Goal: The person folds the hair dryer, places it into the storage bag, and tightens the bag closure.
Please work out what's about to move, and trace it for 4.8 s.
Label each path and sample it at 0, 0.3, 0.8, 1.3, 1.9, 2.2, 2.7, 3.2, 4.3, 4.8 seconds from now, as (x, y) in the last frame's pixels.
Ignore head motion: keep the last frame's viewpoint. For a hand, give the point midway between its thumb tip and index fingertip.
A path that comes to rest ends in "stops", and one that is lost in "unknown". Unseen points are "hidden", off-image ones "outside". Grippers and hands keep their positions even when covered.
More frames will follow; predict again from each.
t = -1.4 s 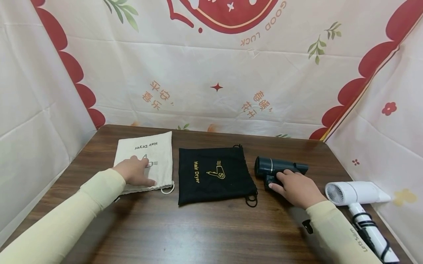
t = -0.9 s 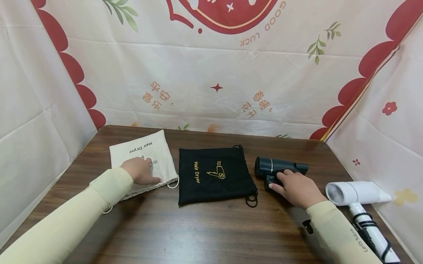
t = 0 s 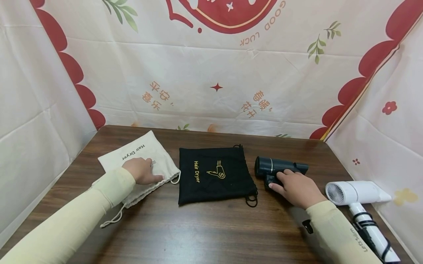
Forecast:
left hand: (161, 173) (161, 173) (157, 175) (163, 169) (160, 183) (158, 175) (158, 159) stops

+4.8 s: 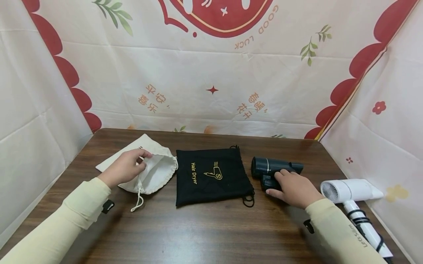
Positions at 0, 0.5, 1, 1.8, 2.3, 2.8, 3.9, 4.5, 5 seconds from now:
dark teal folding hair dryer: (275, 172) (275, 174) (275, 175) (276, 174) (278, 172) (268, 171) (233, 166) (208, 166) (188, 173)
right hand: (278, 187) (285, 192) (287, 193) (287, 193) (288, 190) (280, 190) (246, 184) (223, 181) (205, 189)

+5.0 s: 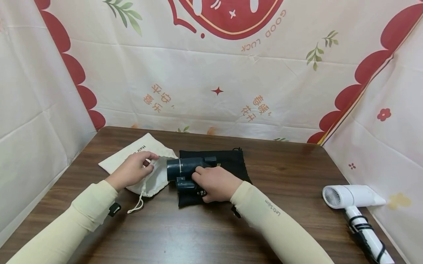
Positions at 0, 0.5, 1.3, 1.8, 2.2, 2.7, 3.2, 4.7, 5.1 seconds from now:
white drawstring hair dryer bag: (141, 164) (139, 163) (135, 163) (132, 164) (130, 164) (131, 165) (132, 166) (130, 165) (127, 163)
dark teal folding hair dryer: (191, 173) (184, 171) (178, 170) (174, 169) (170, 169) (168, 168) (168, 166) (165, 165) (164, 164)
left hand: (162, 163) (163, 162) (163, 159) (164, 159) (166, 159) (167, 158) (169, 154) stops
right hand: (207, 190) (198, 187) (191, 185) (185, 185) (181, 184) (176, 183) (175, 183) (168, 181) (166, 182)

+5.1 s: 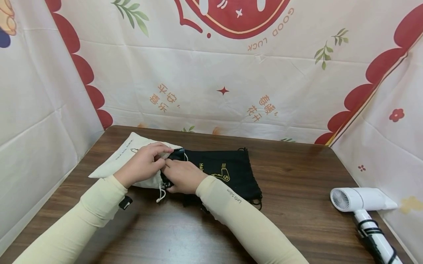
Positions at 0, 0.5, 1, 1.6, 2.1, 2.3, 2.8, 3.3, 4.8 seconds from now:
white drawstring hair dryer bag: (133, 161) (132, 161) (144, 161) (150, 162) (148, 162) (147, 160) (145, 158) (146, 159) (152, 167)
dark teal folding hair dryer: (170, 164) (169, 164) (170, 169) (166, 174) (167, 174) hidden hidden hidden hidden
left hand: (175, 155) (175, 155) (175, 161) (174, 166) (178, 164) (179, 162) (181, 163) (183, 165) (171, 167)

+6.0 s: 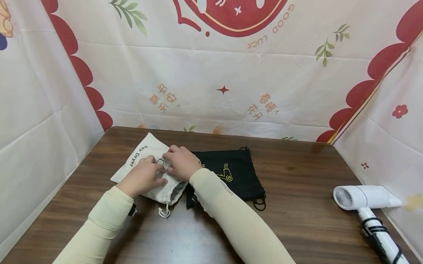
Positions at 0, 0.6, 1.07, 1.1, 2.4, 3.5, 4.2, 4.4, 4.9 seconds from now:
white drawstring hair dryer bag: (151, 167) (152, 168) (156, 166) (156, 166) (165, 164) stops
left hand: (172, 177) (167, 178) (166, 177) (166, 177) (163, 169) (166, 169) (146, 176) (144, 181) (135, 193)
right hand: (172, 162) (174, 160) (176, 159) (176, 159) (178, 162) (178, 163) (191, 180) (193, 186) (197, 194)

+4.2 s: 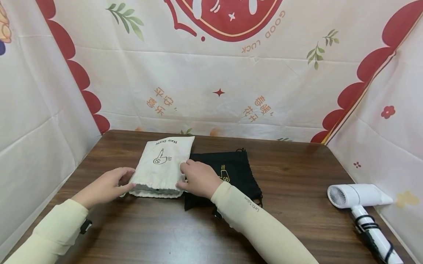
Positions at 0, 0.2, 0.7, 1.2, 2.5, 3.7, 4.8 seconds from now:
left hand: (143, 179) (142, 184) (133, 196) (125, 191) (115, 193) (113, 199) (110, 197)
right hand: (189, 181) (190, 187) (194, 195) (201, 190) (211, 190) (210, 192) (214, 190)

